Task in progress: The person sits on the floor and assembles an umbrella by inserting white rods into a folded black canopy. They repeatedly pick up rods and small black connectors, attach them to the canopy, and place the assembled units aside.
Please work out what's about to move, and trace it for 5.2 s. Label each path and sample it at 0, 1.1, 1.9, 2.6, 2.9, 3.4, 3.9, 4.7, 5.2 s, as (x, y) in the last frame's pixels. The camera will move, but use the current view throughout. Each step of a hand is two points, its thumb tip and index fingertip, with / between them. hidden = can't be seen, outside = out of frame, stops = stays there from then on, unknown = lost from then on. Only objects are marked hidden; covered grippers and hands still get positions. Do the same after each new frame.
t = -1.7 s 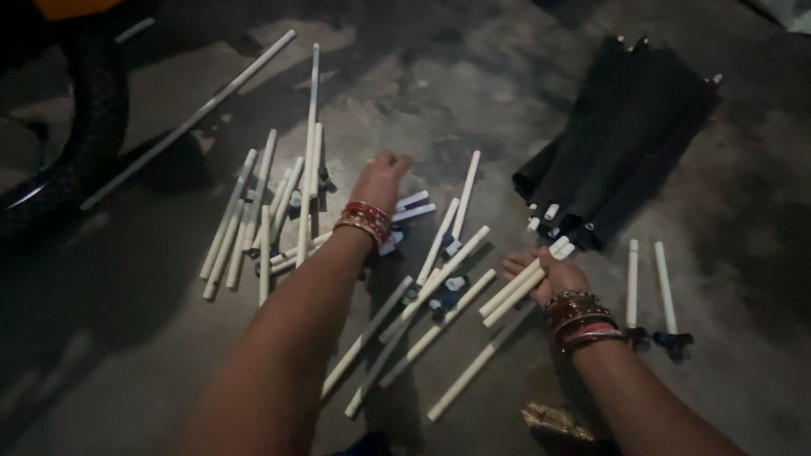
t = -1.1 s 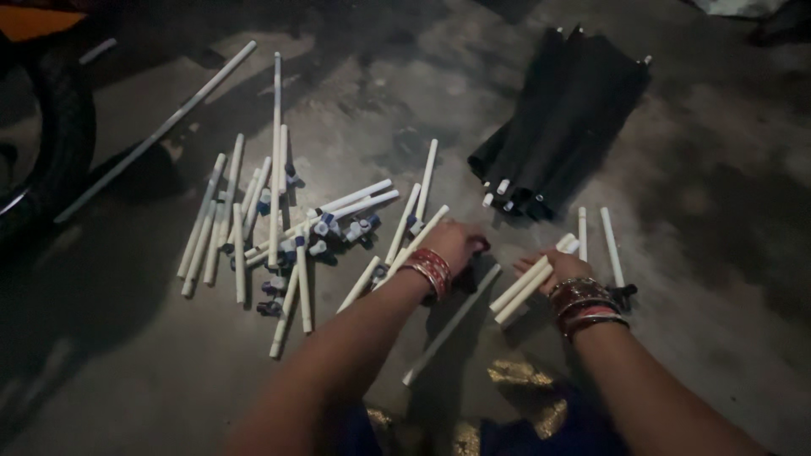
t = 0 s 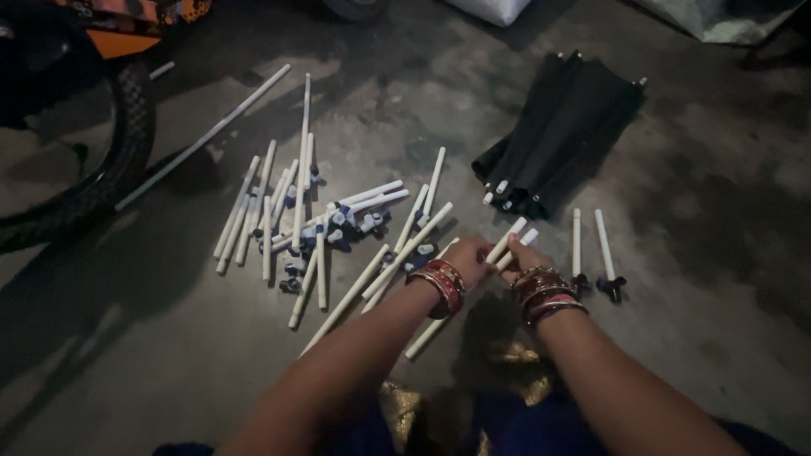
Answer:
short white rod: (499, 247) (516, 221) (487, 231) (482, 224) (476, 217) (483, 220) (480, 223) (476, 220) (466, 217)
black plastic connector: hidden (558, 208) (534, 227) (536, 222) (529, 205) (542, 221) (533, 223) (531, 226) (520, 230)
left hand: (493, 270)/(489, 251) (505, 233)/(527, 205) (485, 232)/(509, 215) (478, 226)/(492, 216) (479, 219)/(487, 210) (486, 230)/(498, 217) (484, 229)/(493, 218) (474, 228)/(491, 213) (462, 225)/(484, 214)
right hand: (516, 234)/(508, 243) (568, 188)/(546, 191) (532, 204)/(528, 218) (537, 194)/(529, 203) (541, 198)/(527, 188) (545, 204)/(539, 214) (533, 204)/(526, 218) (538, 202)/(524, 217) (527, 210)/(516, 221)

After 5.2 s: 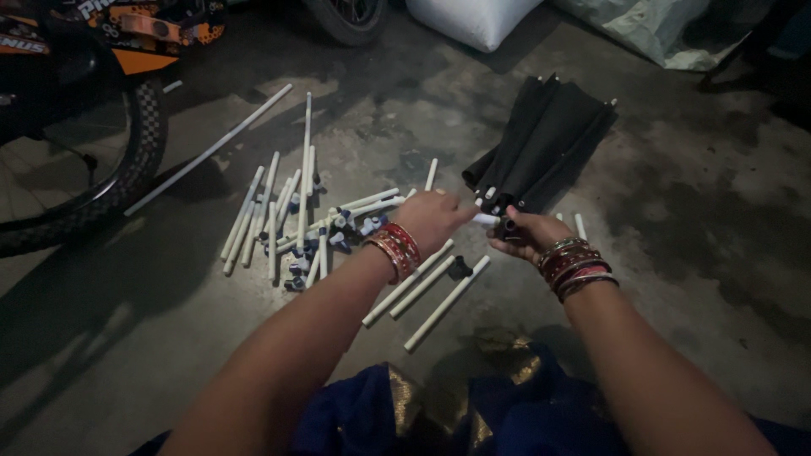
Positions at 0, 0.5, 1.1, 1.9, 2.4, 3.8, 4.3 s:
short white rod: (457, 214) (449, 215) (451, 213) (451, 218) (523, 206) (574, 262) (574, 262)
short white rod: hidden hidden (384, 255) (384, 255) (384, 255) (433, 254) (442, 231)
black plastic connector: (506, 227) (512, 227) (519, 210) (511, 223) (557, 253) (581, 307) (581, 307)
black plastic connector: (460, 269) (460, 269) (460, 269) (460, 269) hidden (475, 239) (479, 218)
left hand: (454, 220)/(473, 211) (477, 227)/(484, 219) (483, 218)/(496, 208) (479, 227)/(493, 213) (485, 226)/(497, 203) (428, 262)/(437, 244) (446, 236)/(450, 221)
right hand: (511, 208)/(502, 219) (512, 204)/(505, 218) (518, 188)/(512, 200) (509, 203)/(497, 216) (569, 231)/(555, 238) (481, 249)/(480, 241) (492, 218)/(486, 217)

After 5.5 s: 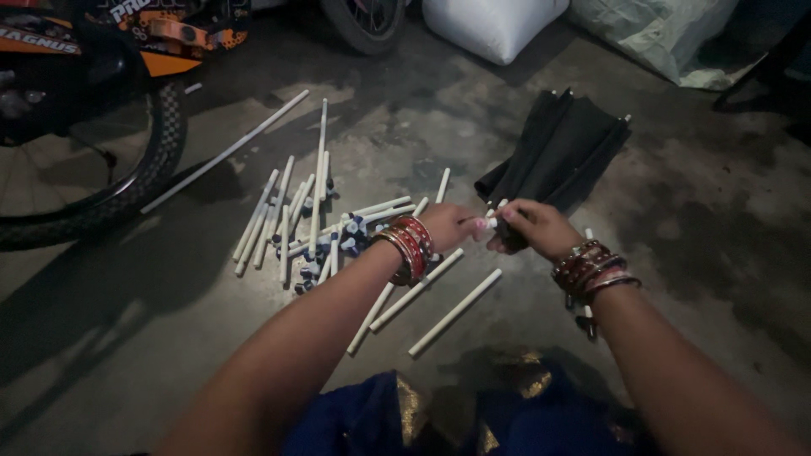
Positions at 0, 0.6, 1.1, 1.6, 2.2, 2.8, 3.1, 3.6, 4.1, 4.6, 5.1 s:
short white rod: (464, 227) (461, 225) (472, 229) (495, 225) (476, 243) (473, 267) (468, 259) (478, 245) (477, 242) (481, 236) (487, 230)
black plastic connector: (506, 229) (504, 228) (517, 234) (528, 248) (504, 262) hidden hidden hidden hidden hidden hidden
blue and white connector: hidden hidden hidden hidden hidden (424, 259) (427, 246) (444, 230) (442, 223) (448, 217) (465, 213)
left hand: (481, 225)/(476, 231) (485, 228)/(475, 218) (459, 232)/(457, 230) (465, 222)/(477, 214) (466, 231)/(465, 230) (417, 254)/(420, 253) (420, 244)/(427, 237) (444, 238)/(446, 223) (448, 235)/(443, 207) (449, 225)/(440, 200) (464, 218)/(470, 201)
right hand: (507, 213)/(498, 217) (505, 212)/(495, 213) (520, 224)/(513, 224) (535, 235)/(523, 240) (481, 263)/(482, 261) (480, 280)/(488, 281) (474, 273)/(483, 273) (483, 258)/(489, 257) (482, 255)/(489, 256) (486, 252)/(490, 251) (488, 240)/(485, 258)

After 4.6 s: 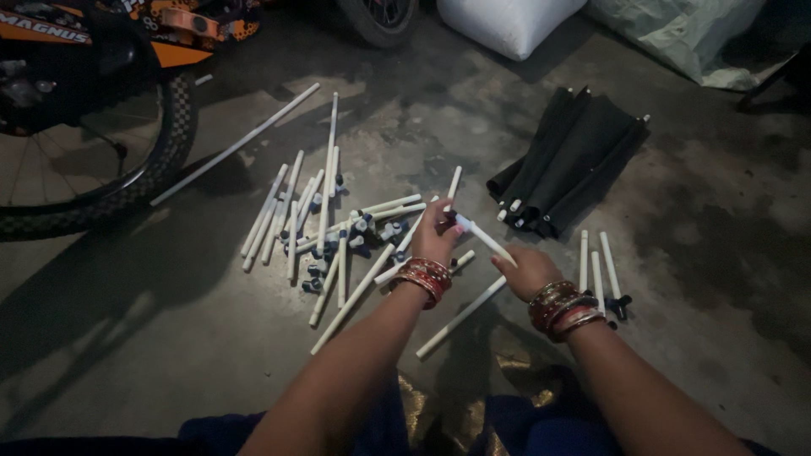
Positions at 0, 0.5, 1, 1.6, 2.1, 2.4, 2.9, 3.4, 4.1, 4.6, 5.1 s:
short white rod: (492, 243) (498, 238) (503, 231) (505, 243) (508, 237) (509, 238) (511, 247) (505, 259) (496, 260) (500, 258) (509, 257)
blue and white connector: (457, 222) (475, 219) (479, 213) (481, 222) (485, 217) (483, 216) (495, 237) (488, 249) (477, 252) (479, 250) (487, 246)
white rod with blue band: (342, 269) (342, 269) (342, 269) (342, 269) (342, 269) (342, 269) (342, 269) (342, 269) (348, 244) (379, 232) (428, 215)
left hand: (459, 230)/(450, 205) (474, 224)/(481, 207) (478, 203)/(476, 218) (466, 201)/(466, 212) (484, 213)/(474, 186) (484, 223)/(488, 206) (487, 232)/(497, 214) (395, 268)/(404, 258) (343, 268)/(340, 259) (382, 238)/(381, 228) (443, 219)/(435, 208)
right hand: (496, 259)/(500, 258) (499, 247)/(494, 265) (505, 243)/(511, 250) (503, 251)/(510, 256) (502, 243)/(506, 250) (502, 246)/(505, 258) (503, 241)/(502, 250) (496, 257)/(500, 255) (486, 259)/(490, 261) (486, 257)/(491, 257) (494, 253)/(497, 251)

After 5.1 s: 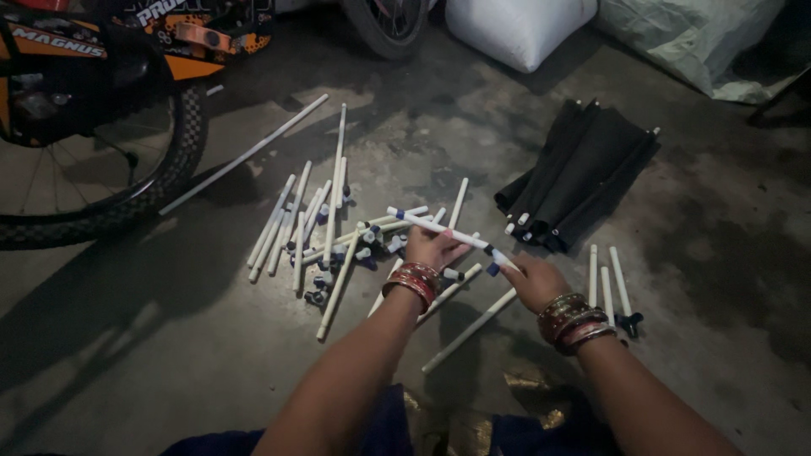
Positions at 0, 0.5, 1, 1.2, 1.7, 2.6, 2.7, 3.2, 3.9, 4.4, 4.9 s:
short white rod: (518, 271) (519, 272) (518, 272) (519, 270) (526, 266) (642, 333) (664, 351) (662, 359) (659, 371) stops
blue and white connector: (495, 260) (497, 261) (495, 263) (496, 260) (504, 258) (632, 313) (659, 328) (659, 336) (658, 349) stops
white rod with blue band: (437, 228) (442, 226) (445, 227) (448, 224) (456, 213) (619, 259) (653, 273) (658, 300) stops
white rod with black connector: (593, 277) (593, 277) (593, 277) (593, 277) (593, 277) (593, 277) (593, 277) (593, 277) (575, 294) (545, 246) (497, 253)
blue and white connector: (452, 275) (452, 275) (452, 275) (452, 275) (452, 275) (452, 275) (452, 275) (452, 275) (452, 275) (453, 259) (454, 233)
left hand: (451, 232)/(443, 220) (454, 229)/(448, 222) (461, 233)/(460, 230) (465, 229)/(465, 228) (466, 218)/(470, 220) (474, 265)/(476, 269) (473, 266)/(476, 271) (440, 264)/(442, 258) (433, 276)/(432, 273) (448, 268)/(446, 249) (444, 232)/(448, 236)
right hand: (503, 267)/(506, 265) (504, 270)/(510, 273) (501, 268)/(508, 265) (499, 266)/(517, 254) (510, 256)/(506, 260) (632, 321)/(635, 312) (659, 337)/(664, 330) (637, 335)/(645, 323) (577, 337)/(589, 323) (548, 287)/(551, 275) (509, 276)/(514, 285)

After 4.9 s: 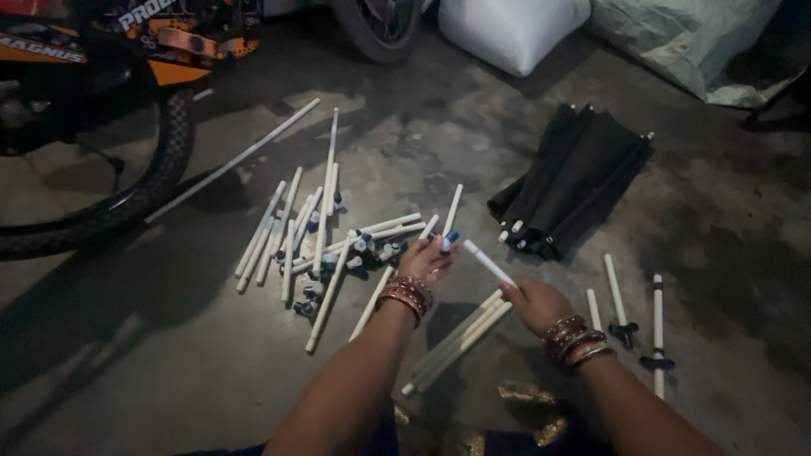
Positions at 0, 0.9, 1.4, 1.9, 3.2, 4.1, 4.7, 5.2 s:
blue and white connector: (447, 241) (438, 224) (436, 278) (428, 276) hidden hidden hidden hidden
blue and white connector: (441, 251) (441, 251) (441, 251) (441, 251) (433, 226) (450, 247) (458, 241) (460, 254)
left hand: (438, 238)/(442, 242) (437, 222)/(436, 220) (439, 282)/(441, 271) (389, 274)/(389, 256) (419, 255)/(424, 232) (444, 237)/(446, 237) (452, 226)/(457, 229) (458, 241)/(458, 241)

